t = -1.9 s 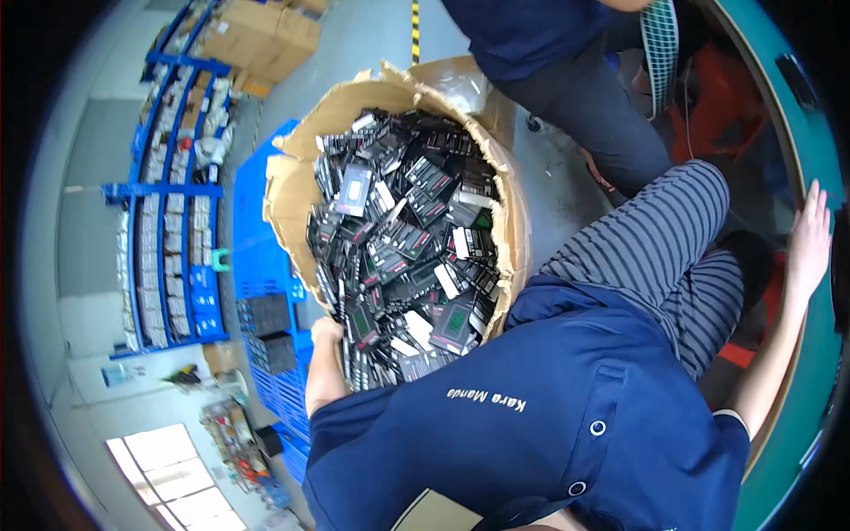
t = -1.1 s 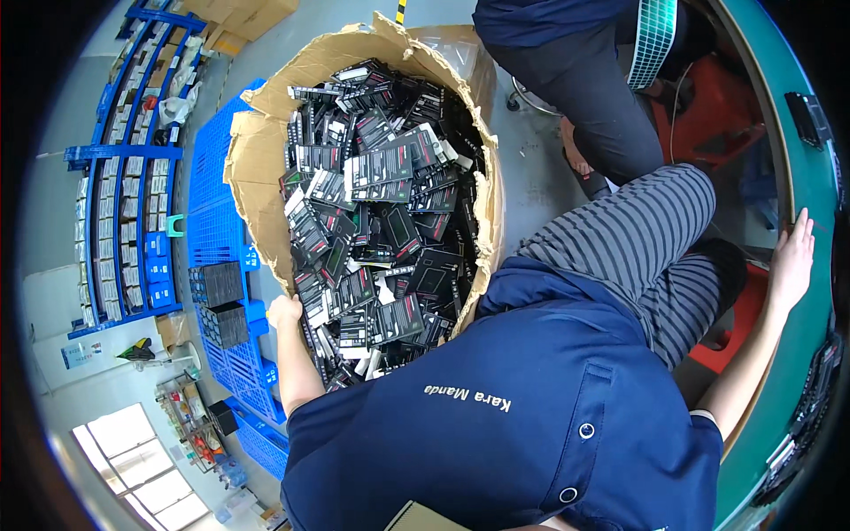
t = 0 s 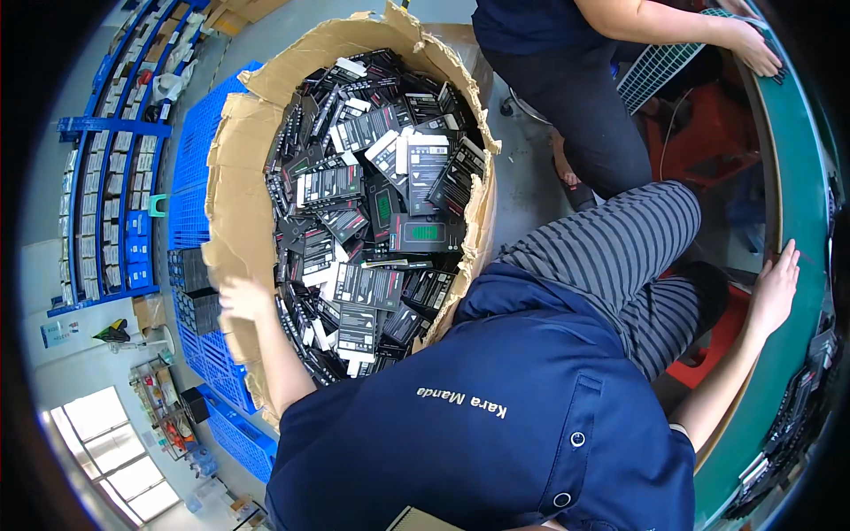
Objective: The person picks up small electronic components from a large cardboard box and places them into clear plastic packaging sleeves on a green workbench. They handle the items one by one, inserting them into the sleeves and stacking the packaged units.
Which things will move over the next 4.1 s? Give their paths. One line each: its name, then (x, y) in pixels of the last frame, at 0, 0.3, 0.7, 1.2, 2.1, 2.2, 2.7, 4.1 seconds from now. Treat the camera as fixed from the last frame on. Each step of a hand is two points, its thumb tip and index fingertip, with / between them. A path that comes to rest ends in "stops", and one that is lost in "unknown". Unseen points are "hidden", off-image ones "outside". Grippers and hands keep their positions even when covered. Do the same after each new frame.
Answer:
bunch of black packaging boxes: (418, 169) (414, 161) (448, 144) (438, 155) (436, 139) (444, 143) (418, 146) (820, 388)
left hand: (256, 277)/(237, 279) (427, 187)/(379, 163) (466, 163)/(416, 138) (439, 151)/(411, 133) (430, 133)/(427, 126) (436, 137)/(433, 129) (399, 145)/(401, 139) unknown

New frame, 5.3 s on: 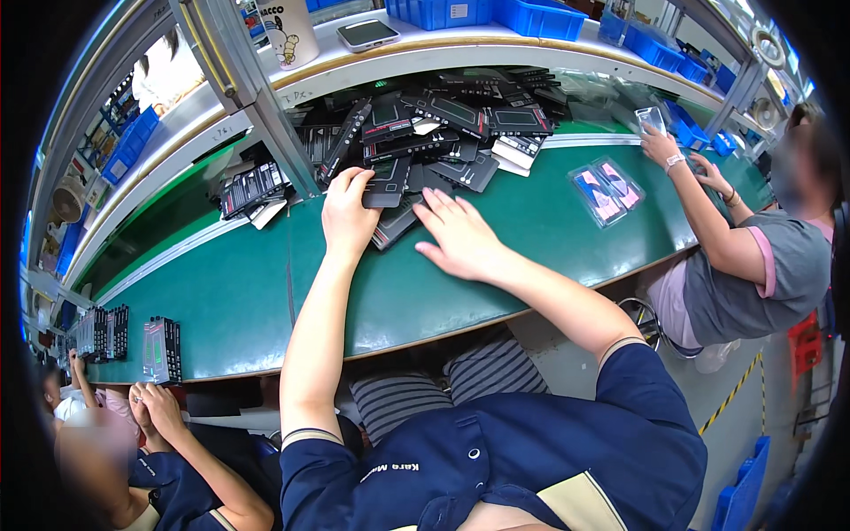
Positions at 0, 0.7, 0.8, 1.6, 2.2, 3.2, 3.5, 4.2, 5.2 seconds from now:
black packaging box with green battery print: (397, 222) (464, 295) (460, 291) (430, 264) (428, 281) (332, 301) (306, 303) stops
black packaging box with green battery print: (386, 182) (382, 183) (382, 183) (382, 183) (382, 183) (382, 183) (390, 198) (455, 293) (432, 280)
clear plastic tray with pink and blue battery: (596, 196) (570, 207) (560, 214) hidden hidden hidden hidden hidden hidden
clear plastic tray with pink and blue battery: (620, 185) (620, 185) (620, 185) (620, 185) (620, 185) (620, 185) (620, 185) (615, 180) (565, 222)
left hand: (375, 201)/(370, 174) (448, 314)/(451, 280) (441, 299)/(442, 272) (468, 277)/(400, 240) (439, 272)/(400, 258) (329, 300)/(298, 270) (401, 463)/(493, 396) outside (451, 295)/(430, 251)
right hand: (421, 246)/(418, 207) (569, 229)/(580, 218) (559, 238)/(571, 228) (464, 245)/(436, 229) (456, 257)/(433, 242) (390, 321)/(396, 300) (425, 204)/(414, 189) (607, 177)/(614, 164) (563, 241)/(564, 215)

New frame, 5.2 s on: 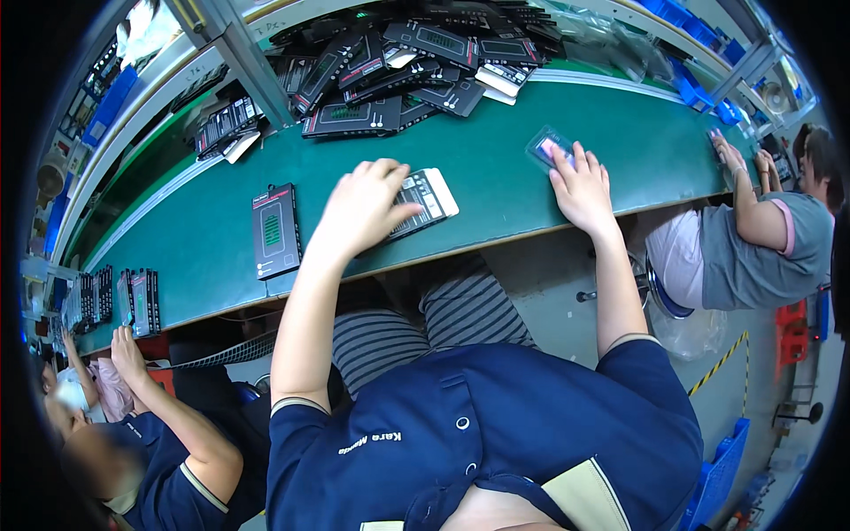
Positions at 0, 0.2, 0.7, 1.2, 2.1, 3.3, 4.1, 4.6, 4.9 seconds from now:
black packaging box with green battery print: (409, 206) (417, 206) (416, 209) (418, 209) (410, 208) (396, 191) (263, 228) stops
black packaging box with green battery print: (352, 117) (352, 117) (352, 117) (352, 117) (352, 117) (352, 117) (423, 180) (425, 197) (411, 203)
clear plastic tray with pink and blue battery: (555, 155) (515, 172) (480, 171) (485, 175) (472, 197) hidden hidden hidden hidden
clear plastic tray with pink and blue battery: hidden hidden hidden hidden (597, 123) (597, 123) (597, 123) (526, 164) (478, 163)
left hand: (428, 221)/(407, 174) (434, 237)/(419, 175) (432, 239)/(414, 182) (433, 239)/(416, 181) (437, 236)/(415, 181) (340, 170)/(328, 160) (366, 249)/(340, 174) (422, 220)/(403, 185) (412, 218)/(407, 165)
right hand: (553, 177)/(555, 151) (522, 193)/(529, 168) (492, 192)/(489, 163) (504, 208)/(498, 164) (503, 216)/(486, 188) (399, 209)/(415, 179) (465, 136)/(439, 121) (529, 185)/(546, 172) (494, 191)/(506, 169)

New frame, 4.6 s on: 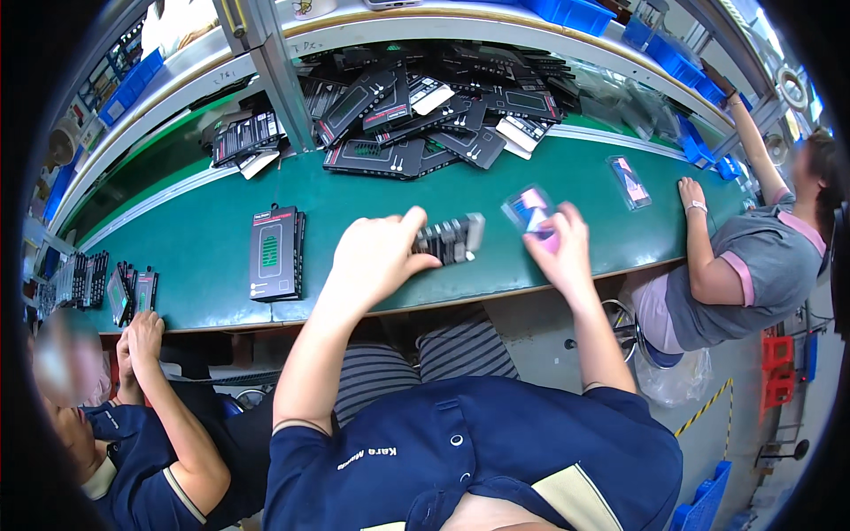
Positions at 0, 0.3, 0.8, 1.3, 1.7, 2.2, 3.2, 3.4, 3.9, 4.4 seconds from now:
black packaging box with green battery print: (436, 242) (420, 245) (412, 258) (411, 250) (410, 254) (421, 234) (411, 245) (413, 248) (347, 245) (278, 242)
clear plastic tray with pink and blue battery: (535, 219) (492, 216) (479, 251) (469, 240) (456, 253) hidden hidden hidden hidden hidden
left hand: (432, 266)/(417, 229) (421, 261)/(421, 208) (428, 283)/(417, 225) (430, 278)/(410, 222) (431, 281)/(413, 222) (453, 245)/(391, 210) (407, 228)/(385, 229) (410, 228)/(389, 230) (341, 241)/(311, 200) (315, 250)/(272, 212)
right hand: (534, 237)/(551, 226) (501, 242)/(514, 221) (502, 272)/(489, 248) (467, 265)/(464, 219) (472, 270)/(447, 232) (451, 210)/(428, 199) (438, 209)/(445, 203) (430, 229)/(450, 214) (400, 286)/(413, 269) (424, 195)/(410, 173)

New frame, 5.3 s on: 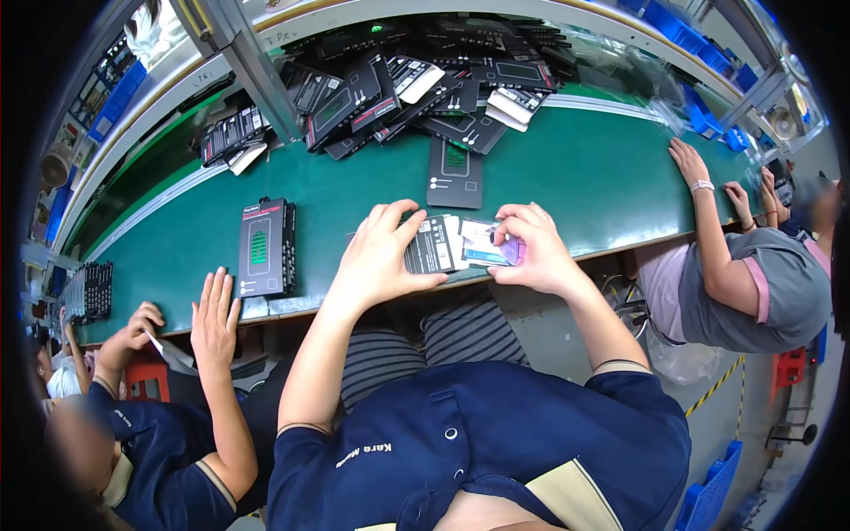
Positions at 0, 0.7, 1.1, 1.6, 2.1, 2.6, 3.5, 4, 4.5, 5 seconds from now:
black packaging box with green battery print: (420, 248) (362, 231) (356, 248) (353, 253) (361, 246) (279, 237) (217, 226) (173, 249) stops
left hand: (437, 280)/(421, 215) (418, 233)/(342, 207) (344, 230)/(327, 235) (354, 237)/(331, 237) (369, 237)/(345, 240) (283, 251)/(244, 219) (253, 252)/(213, 220) (212, 265)/(171, 242) outside/(275, 507) outside
right hand: (503, 265)/(507, 235) (407, 201)/(388, 174) (393, 224)/(393, 183) (392, 238)/(382, 226) (385, 252)/(400, 228) (380, 287)/(387, 278) (401, 255)/(402, 249) (398, 254)/(402, 251) (403, 242)/(406, 241) (401, 252)/(405, 249)

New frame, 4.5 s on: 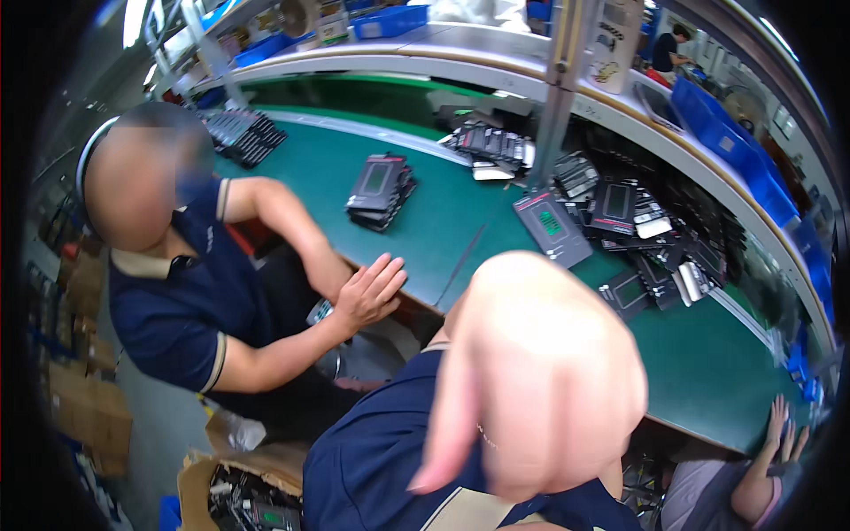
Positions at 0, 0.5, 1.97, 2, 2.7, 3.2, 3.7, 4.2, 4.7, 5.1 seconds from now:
bunch of black packaging boxes: hidden hidden hidden hidden hidden (327, 520) (313, 522) (342, 505) (340, 525) (295, 506)
left hand: (432, 506)/(506, 486) outside (565, 363)/(572, 347) (552, 365)/(558, 351) (247, 499)/(246, 500) (341, 520)/(326, 529) (319, 527)/outside (354, 495)/(347, 509) (351, 508)/(344, 507) (298, 500)/(305, 502)
right hand: (568, 332)/(569, 332) (559, 337)/(562, 336) (560, 338)/(565, 336) (559, 337)/(563, 336) (529, 340)/(534, 323) (455, 311)/(456, 293) (454, 307)/(453, 289) (454, 312)/(452, 294) (461, 315)/(455, 304) (470, 303)/(471, 299)

